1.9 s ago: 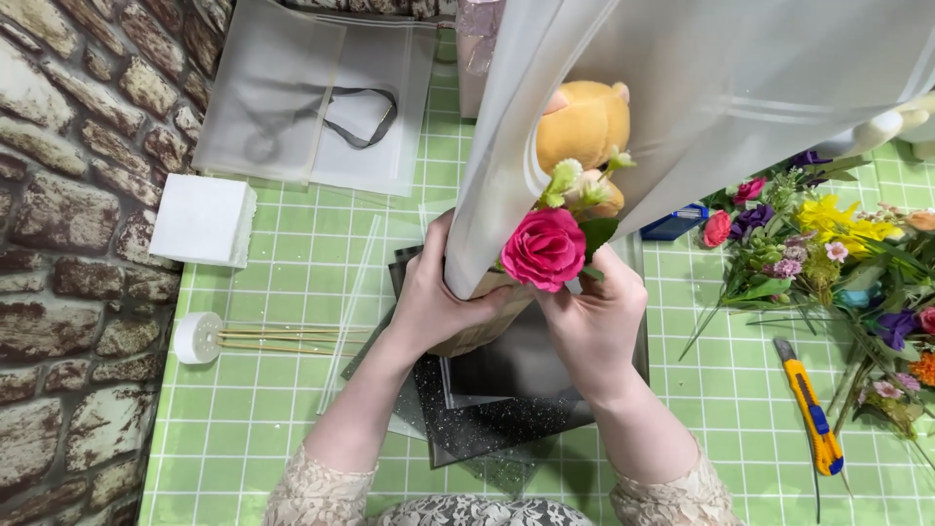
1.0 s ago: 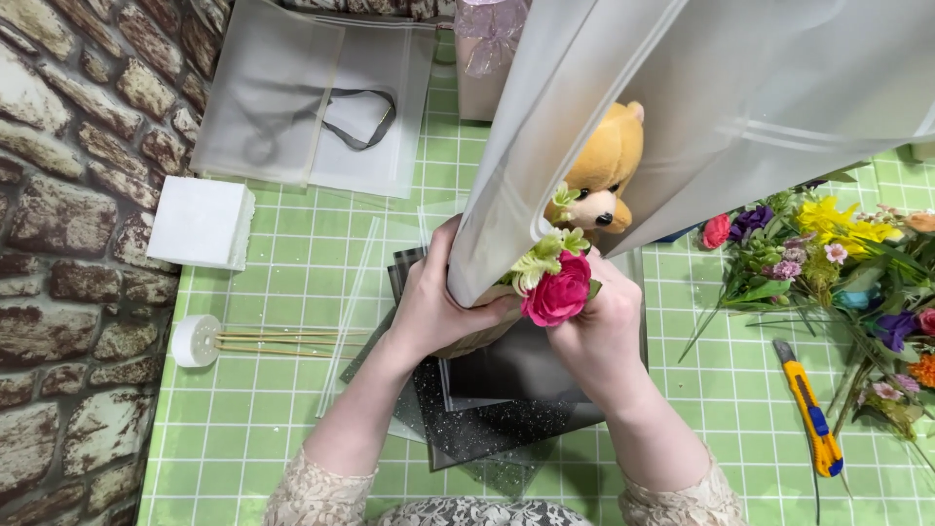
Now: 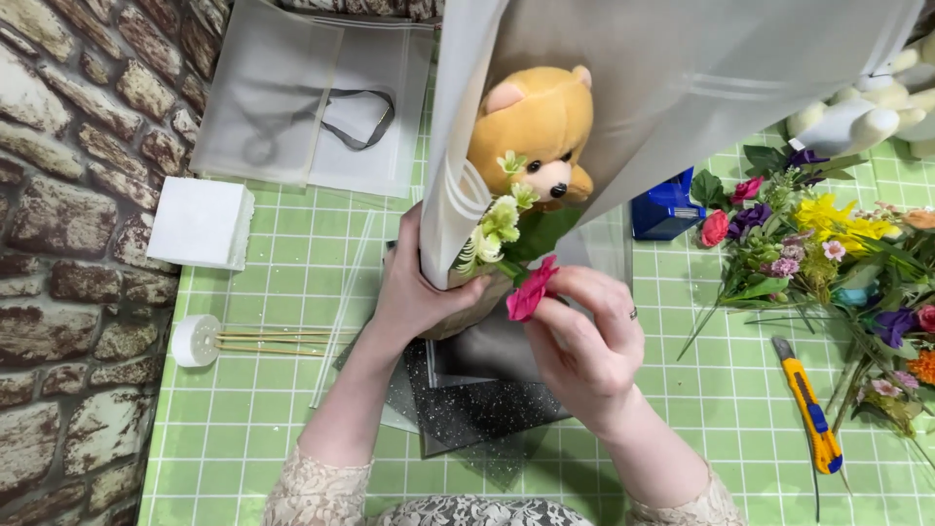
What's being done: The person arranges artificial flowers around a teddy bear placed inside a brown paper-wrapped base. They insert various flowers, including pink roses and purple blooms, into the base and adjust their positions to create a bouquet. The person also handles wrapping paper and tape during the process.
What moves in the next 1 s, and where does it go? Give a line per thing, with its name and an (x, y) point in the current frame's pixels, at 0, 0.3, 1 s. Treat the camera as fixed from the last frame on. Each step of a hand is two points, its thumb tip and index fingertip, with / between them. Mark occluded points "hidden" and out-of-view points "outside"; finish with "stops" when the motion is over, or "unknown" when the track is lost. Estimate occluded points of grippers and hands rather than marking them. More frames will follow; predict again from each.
teddy bear in paper-wrapped bouquet base: (514, 205) (534, 217) (466, 187)
large pink rose sprig with pale greenery: (526, 281) (536, 253) (483, 226)
left hand: (482, 283)/(436, 198) (487, 285)/(438, 201) (466, 269)/(440, 213)
right hand: (525, 292)/(522, 304) (480, 303)/(486, 269) (525, 282)/(520, 267)

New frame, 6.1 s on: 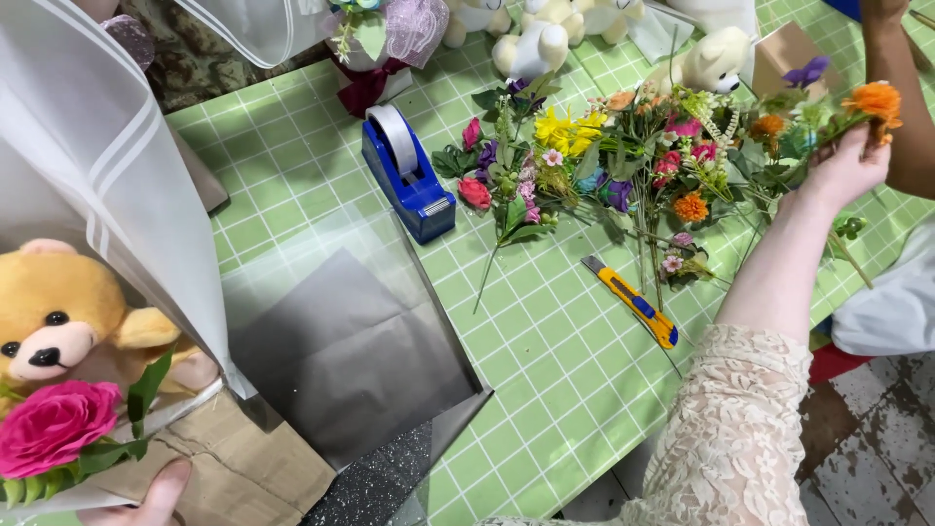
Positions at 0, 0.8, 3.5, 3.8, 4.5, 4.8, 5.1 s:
orange pompom flower sprig: (862, 111) (707, 188) (741, 160) stops
small pink rose sprig with fern: (679, 134) (679, 134) (679, 134) (703, 136) (602, 320) stops
leafy bunch with red and white flowers: (660, 153) (660, 153) (660, 153) (660, 153) (675, 150) (700, 130) (729, 117)
right hand: (865, 125)/(855, 122) (701, 211)/(731, 158) (647, 202)/(652, 200) (675, 189)/(668, 184) (643, 204)/(654, 206) (681, 185)/(682, 189) (712, 177)/(704, 178)

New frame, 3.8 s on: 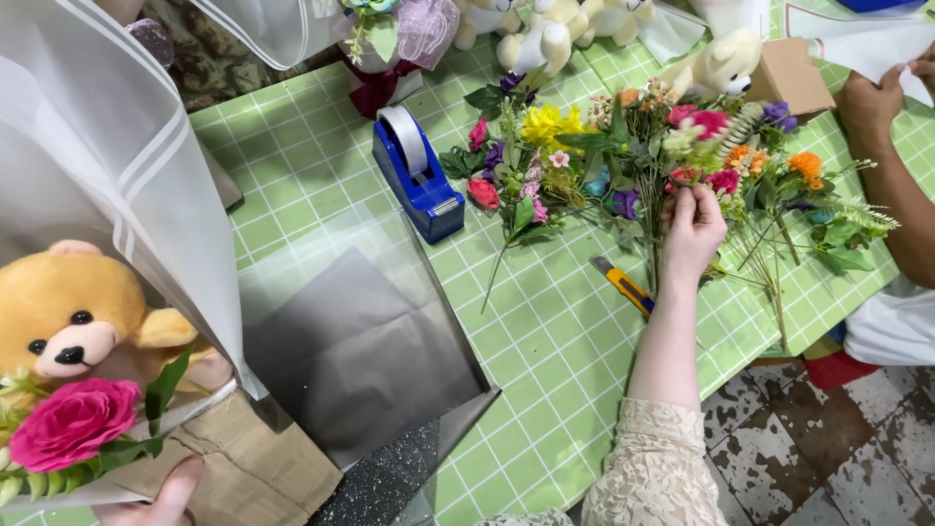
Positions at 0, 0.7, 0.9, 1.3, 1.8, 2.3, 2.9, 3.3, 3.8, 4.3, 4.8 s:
small pink rose sprig with fern: (707, 131) (595, 308) stops
leafy bunch with red and white flowers: (672, 149) (684, 150) (709, 131) (738, 117) (745, 105) (706, 120) hidden hidden hidden (706, 122) (706, 122)
peach rose bunch: (628, 123) (628, 123) (628, 123) (628, 123) (628, 123) (628, 123) (700, 86) (734, 62) (700, 70) (610, 115) (610, 115)
yellow flower stem: (552, 127) (552, 127) (552, 127) (552, 127) (552, 127) (552, 127) (552, 127) (552, 127) (552, 127) (552, 127) (650, 76)
right hand: (683, 189)/(676, 184) (651, 205)/(663, 206) (689, 185)/(691, 190) (721, 177)/(713, 178) (726, 169)/(732, 159) (651, 196)/(666, 186) (701, 177)/(693, 178) (713, 166)/(710, 163) (707, 168)/(702, 164) (597, 198)/(617, 176) (678, 187)/(690, 170)

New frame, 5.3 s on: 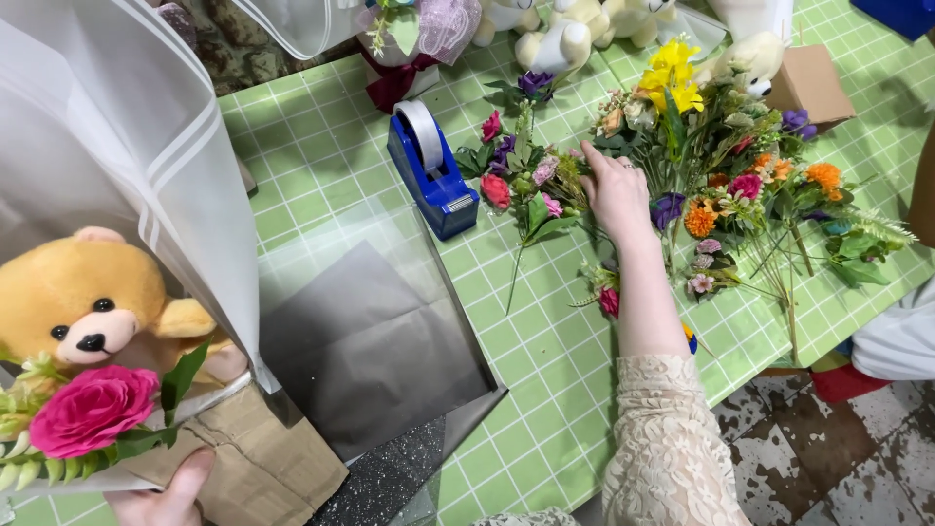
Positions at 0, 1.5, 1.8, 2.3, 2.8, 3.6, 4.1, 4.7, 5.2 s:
small pink rose sprig with fern: (606, 297) (606, 297) (606, 297) (606, 297) (601, 288) (677, 155) (596, 159) (563, 199) (563, 199)
small pink blossom and daisy sprig: (561, 172) (617, 133) (581, 159) stops
lilac and beige flower sprig: (704, 266) (704, 266) (704, 266) (704, 266) (704, 266) (704, 266) (704, 266) (704, 266) (793, 206)
right hand: (584, 178)/(586, 140) (659, 169)/(693, 141) (671, 173)/(695, 136) (633, 295)/(647, 271) (633, 279)/(636, 273) (622, 211)/(622, 190) (603, 215)/(603, 202) (745, 277)/(739, 242) (761, 243)/(760, 243)

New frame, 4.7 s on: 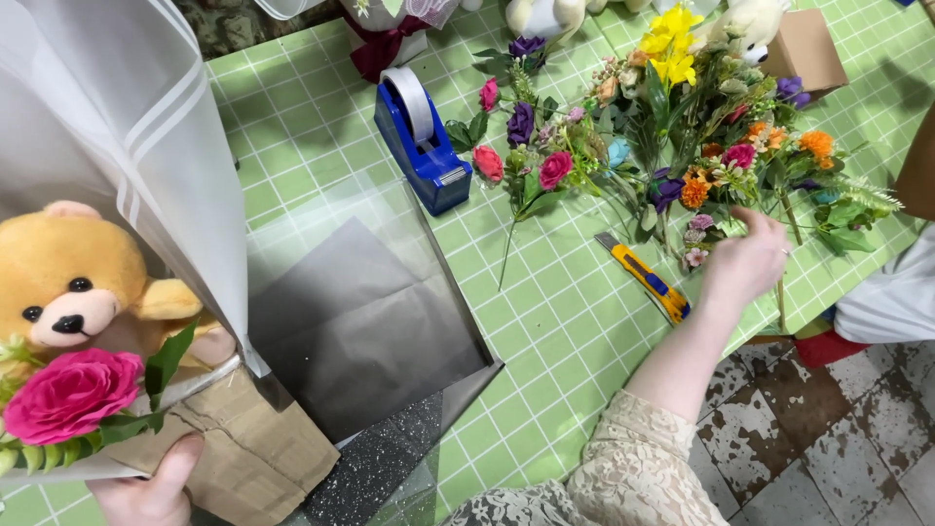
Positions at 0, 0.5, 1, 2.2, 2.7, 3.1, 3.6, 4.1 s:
teddy bear in paper-wrapped bouquet base: (124, 345) (131, 342) (123, 348) (180, 297) (188, 299) (200, 298) stops
large pink rose sprig with pale greenery: (73, 396) (86, 390) (77, 398) (199, 329) (209, 330) (221, 332) stops
lilac and beige flower sprig: (700, 238) (796, 167) (748, 123) (379, 314) (343, 267) (331, 280) (308, 241) (275, 260)
left hand: (203, 431)/(115, 396) (209, 427)/(133, 393) (199, 429)/(118, 400) (237, 401)/(135, 350) (238, 401)/(131, 346) (239, 402)/(141, 352) (241, 406)/(146, 352) (246, 406)/(146, 347)
right hand: (737, 246)/(732, 211) (754, 211)/(753, 212) (689, 177)/(700, 176) (266, 324)/(261, 332) (217, 335)/(207, 336) (211, 353)/(201, 355) (248, 328)/(244, 334) (268, 338)/(268, 346)

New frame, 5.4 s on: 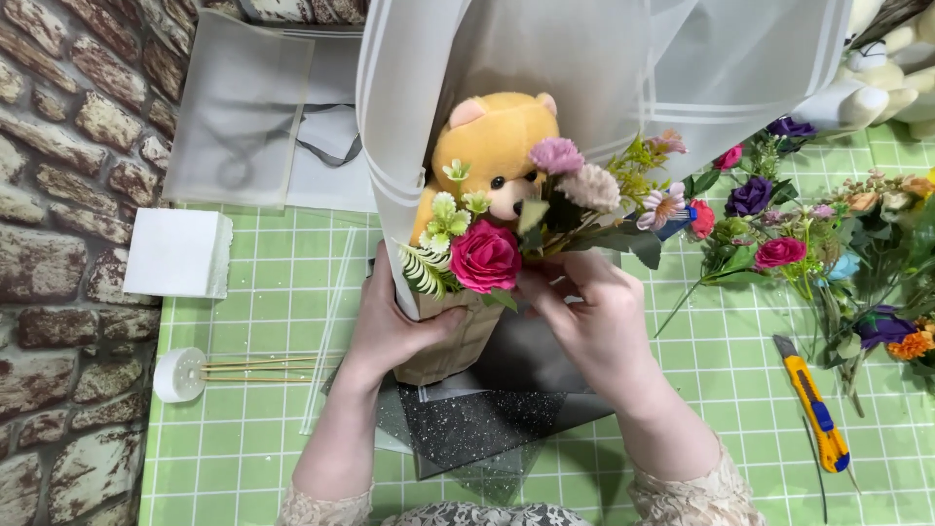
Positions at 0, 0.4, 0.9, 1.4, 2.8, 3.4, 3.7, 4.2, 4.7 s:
lilac and beige flower sprig: (596, 190) (613, 210) (594, 214) (601, 199) (585, 234) (644, 238) (783, 206) (721, 180) (672, 186)
right hand: (533, 268)/(545, 270) (570, 269)/(558, 291) (550, 280)/(545, 299) (563, 274)/(561, 291) (528, 270)/(539, 273) (524, 270)/(525, 260) (565, 251)/(573, 251) (552, 260)/(555, 248) (548, 253)/(553, 256)

